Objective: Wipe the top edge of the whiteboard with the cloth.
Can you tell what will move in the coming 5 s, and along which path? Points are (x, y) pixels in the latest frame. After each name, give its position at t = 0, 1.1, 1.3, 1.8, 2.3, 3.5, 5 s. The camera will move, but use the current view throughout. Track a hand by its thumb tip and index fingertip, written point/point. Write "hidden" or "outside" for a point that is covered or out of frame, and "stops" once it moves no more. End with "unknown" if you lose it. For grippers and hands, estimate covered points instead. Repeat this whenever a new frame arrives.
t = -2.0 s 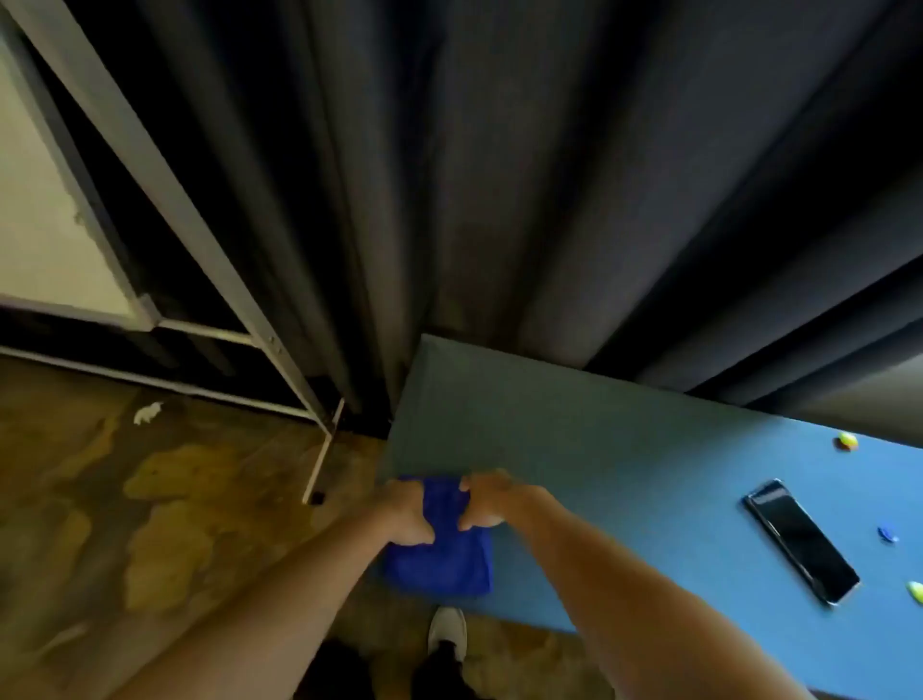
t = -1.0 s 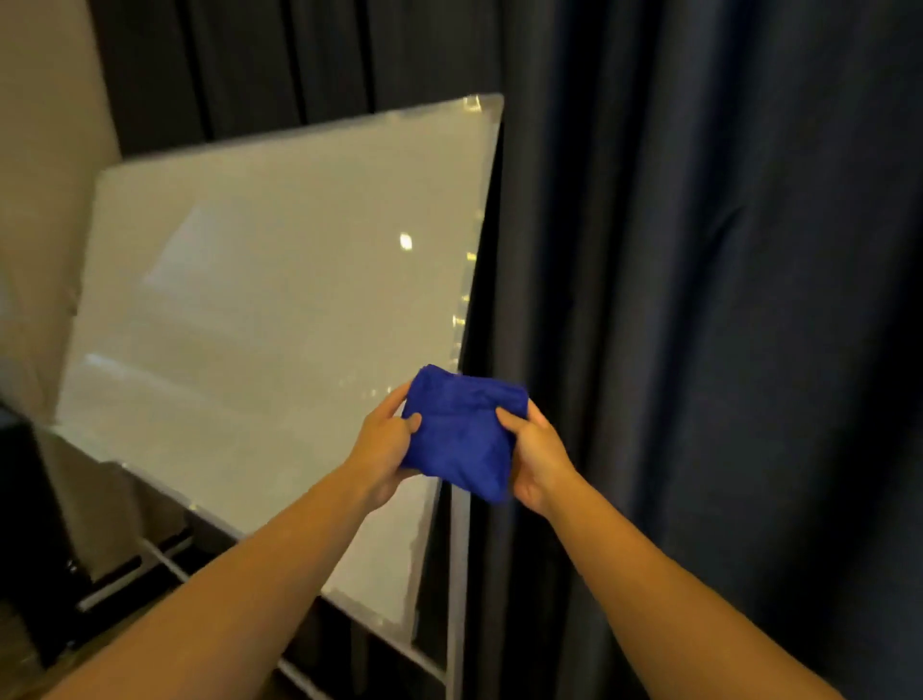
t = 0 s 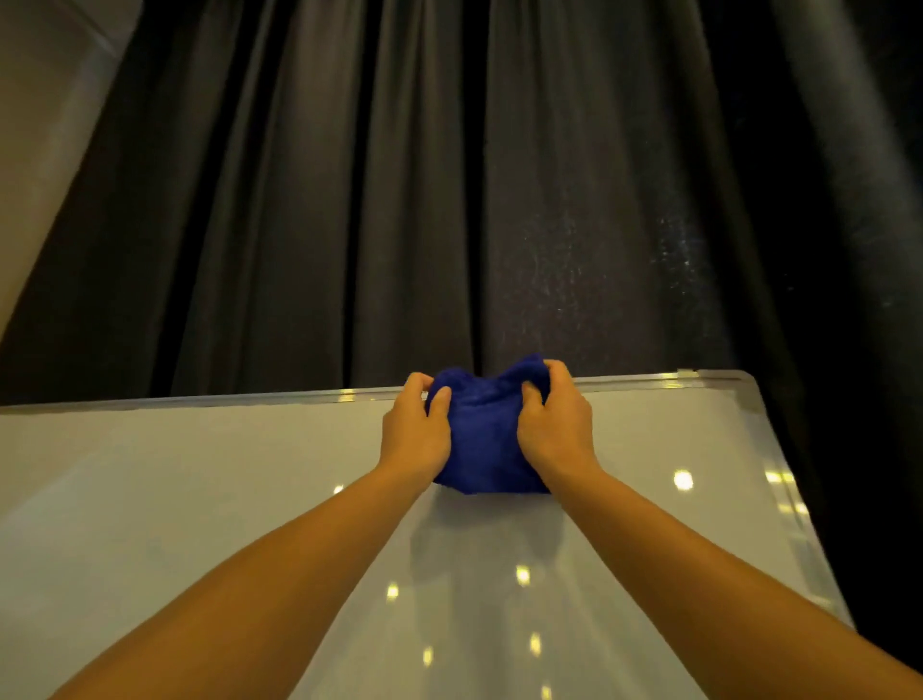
blue cloth: (487, 429) (569, 395) (508, 408) (521, 411) (546, 404) (750, 529) outside
left hand: (440, 386)/(441, 391) (397, 372)/(384, 404) (404, 377)/(393, 408) (444, 381)/(442, 400) (496, 384)/(497, 394) (737, 478)/(756, 430) outside
right hand: (529, 382)/(517, 374) (522, 368)/(546, 334) (438, 389)/(473, 354) (463, 410)/(496, 375) (530, 422)/(532, 381) (721, 545)/(778, 503) outside

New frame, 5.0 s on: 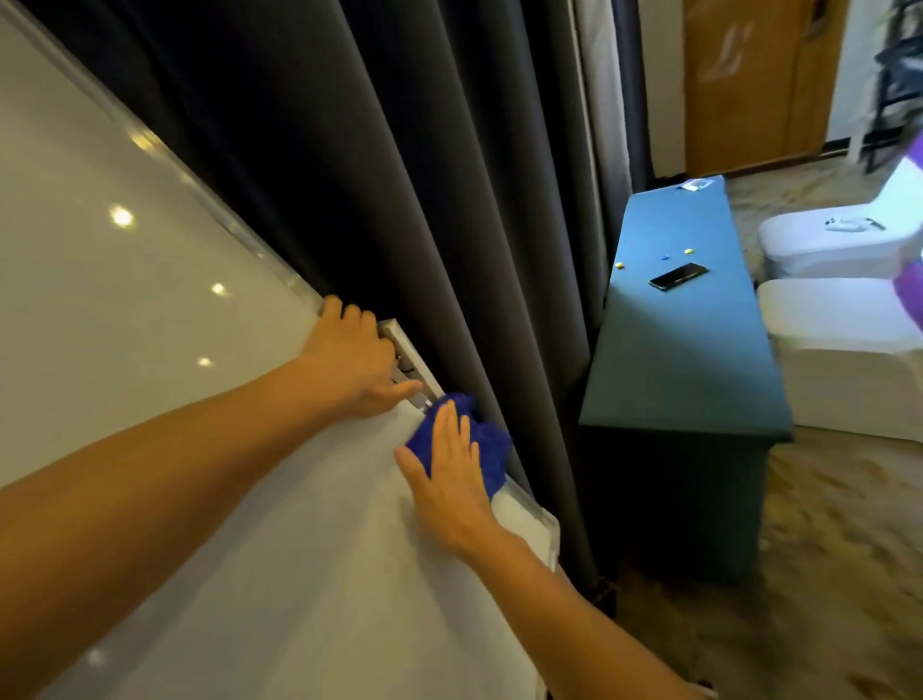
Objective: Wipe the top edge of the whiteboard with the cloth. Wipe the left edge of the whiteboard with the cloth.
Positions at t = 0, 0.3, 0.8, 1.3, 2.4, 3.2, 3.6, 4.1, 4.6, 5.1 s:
blue cloth: (461, 445) (537, 533) (534, 548) (539, 566) (689, 616) (686, 617) (671, 603) outside outside outside
left hand: (421, 380)/(384, 340) (408, 389)/(369, 350) (425, 392)/(371, 350) (426, 397)/(372, 351) (694, 637)/(641, 595) (703, 586)/(696, 587) (655, 609)/(644, 608) outside outside outside
right hand: (394, 451)/(444, 399) (519, 507)/(546, 501) (512, 517)/(539, 503) (538, 521)/(550, 525) (675, 527)/(637, 576) (677, 607)/(674, 630) (692, 576)/(654, 578) (756, 567)/(712, 552) outside outside

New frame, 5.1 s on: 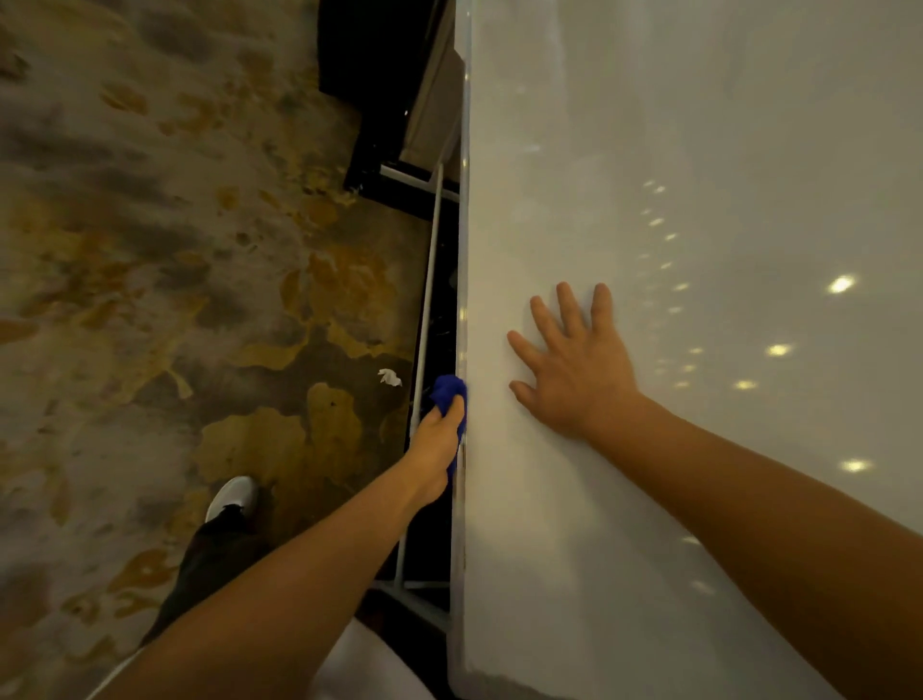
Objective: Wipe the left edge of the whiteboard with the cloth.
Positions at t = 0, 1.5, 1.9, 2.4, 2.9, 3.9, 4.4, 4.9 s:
blue cloth: (448, 407) (456, 192) (456, 148) (457, 91) (460, 68) (467, 30) (464, 2) (470, 17)
left hand: (461, 400)/(474, 406) (466, 177)/(476, 193) (465, 136)/(471, 156) (466, 77)/(473, 95) (469, 54)/(477, 72) (478, 30)/(470, 32) outside (480, 4)/(475, 17)
right hand: (505, 376)/(506, 318) (484, 215)/(483, 174) (485, 149)/(486, 115) (475, 122)/(471, 99) (478, 80)/(478, 52) outside outside outside

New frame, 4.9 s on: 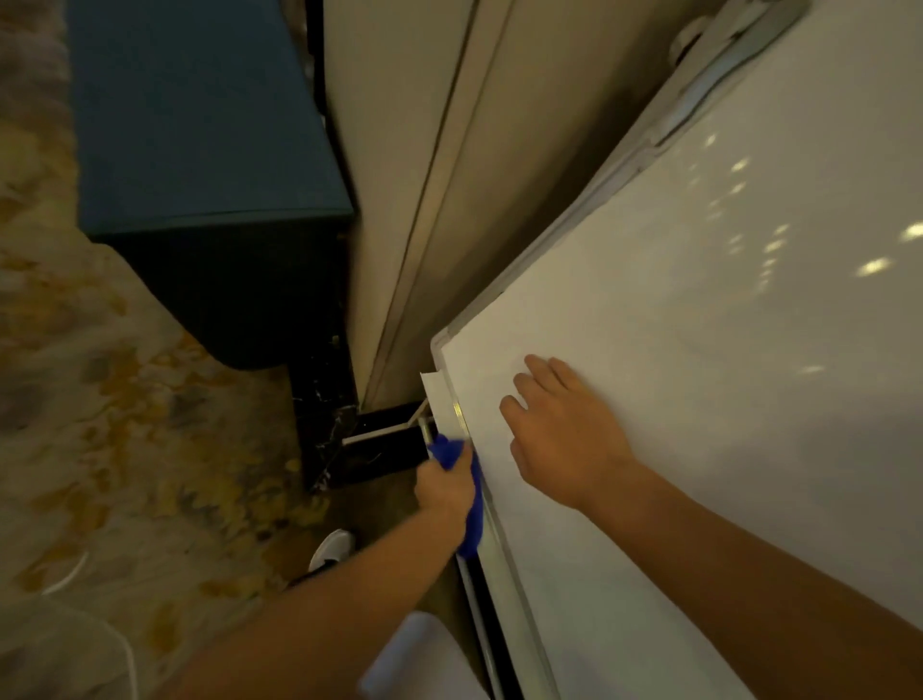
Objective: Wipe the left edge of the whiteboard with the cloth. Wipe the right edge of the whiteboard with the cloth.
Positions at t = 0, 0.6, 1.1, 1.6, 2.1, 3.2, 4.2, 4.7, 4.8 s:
blue cloth: (461, 483) (454, 447) (435, 335) (538, 291) (518, 319) (563, 215) (551, 240) (599, 194) (637, 143)
left hand: (468, 447)/(465, 465) (472, 448)/(460, 457) (444, 310)/(432, 327) (532, 255)/(532, 286) (531, 314)/(512, 307) (501, 272)/(510, 300) (484, 290)/(488, 332) (506, 219)/(511, 271) (527, 209)/(529, 259)
right hand: (513, 436)/(513, 399) (523, 438)/(513, 386) (527, 438)/(514, 384) (556, 428)/(544, 366) (572, 419)/(559, 357) (549, 249)/(564, 184) (543, 240)/(563, 216) (608, 227)/(593, 181) (670, 194)/(653, 150)

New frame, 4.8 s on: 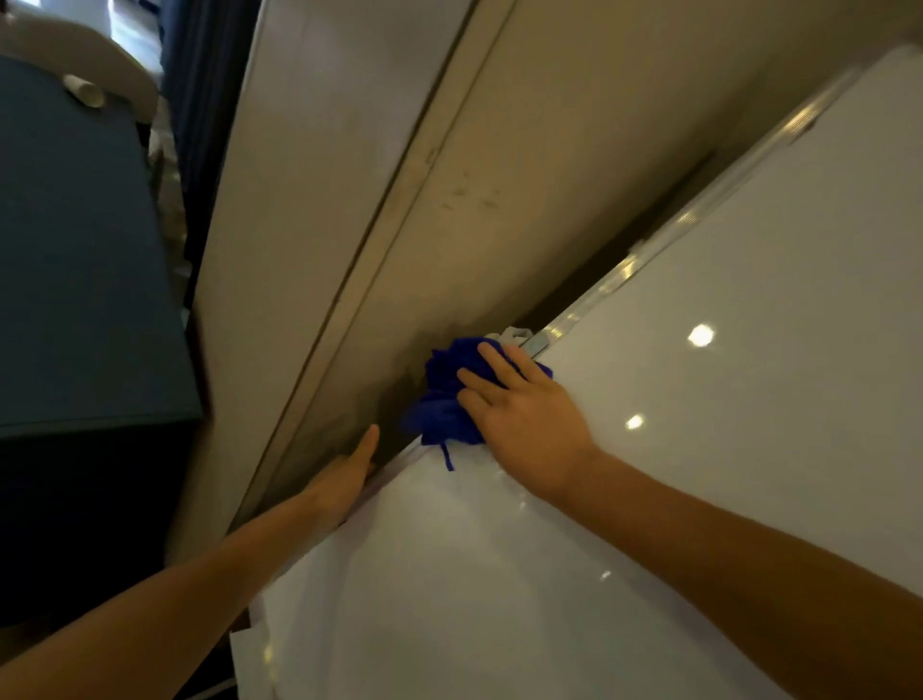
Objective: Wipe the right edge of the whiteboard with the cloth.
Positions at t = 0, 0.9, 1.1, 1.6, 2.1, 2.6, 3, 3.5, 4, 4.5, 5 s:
blue cloth: (454, 390) (668, 238) (649, 246) (718, 190) (808, 123) (876, 89) outside outside outside hidden hidden
left hand: (378, 428)/(382, 466) (611, 286)/(592, 324) (617, 281)/(593, 315) (645, 252)/(639, 286) (643, 260)/(626, 291) (827, 79)/(803, 103) outside outside outside outside unknown
right hand: (481, 425)/(465, 394) (675, 239)/(677, 189) (636, 240)/(662, 226) (657, 201)/(671, 208) (765, 147)/(755, 136) (877, 109)/(888, 74) outside outside outside unknown

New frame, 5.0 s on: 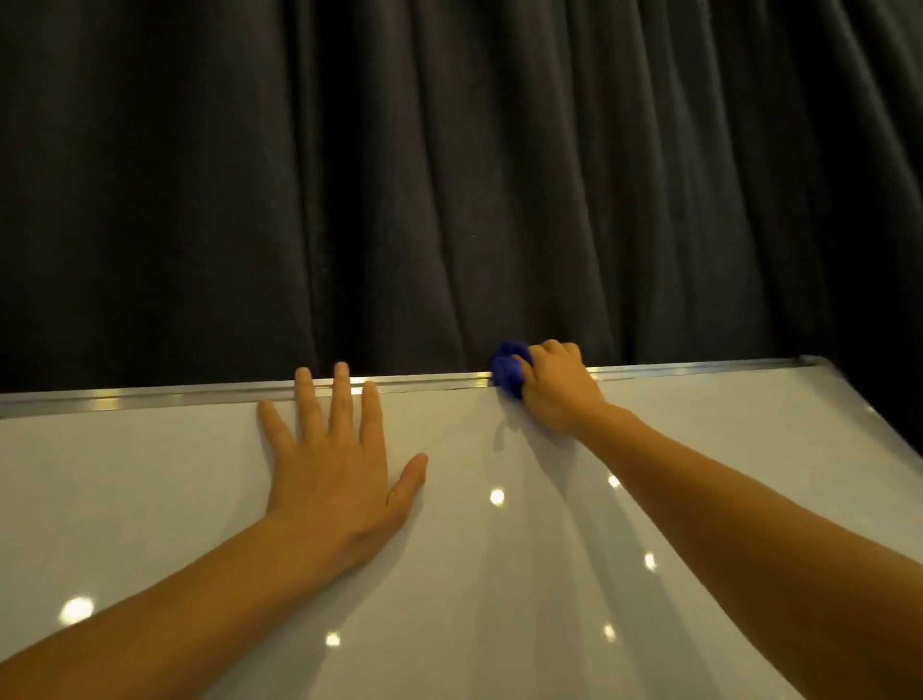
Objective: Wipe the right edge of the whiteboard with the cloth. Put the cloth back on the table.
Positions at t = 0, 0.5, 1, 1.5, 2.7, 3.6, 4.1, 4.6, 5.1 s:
blue cloth: (511, 368) (546, 376) (666, 377) (746, 366) (809, 364) outside outside hidden hidden
left hand: (422, 451)/(369, 375) (526, 441)/(466, 370) (697, 413)/(609, 367) (786, 409)/(708, 365) (864, 450)/(811, 390) outside/(887, 484) outside outside outside
right hand: (520, 360)/(521, 360) (551, 365)/(553, 349) (683, 359)/(673, 353) (757, 361)/(751, 356) (836, 369)/(818, 358) outside outside unknown

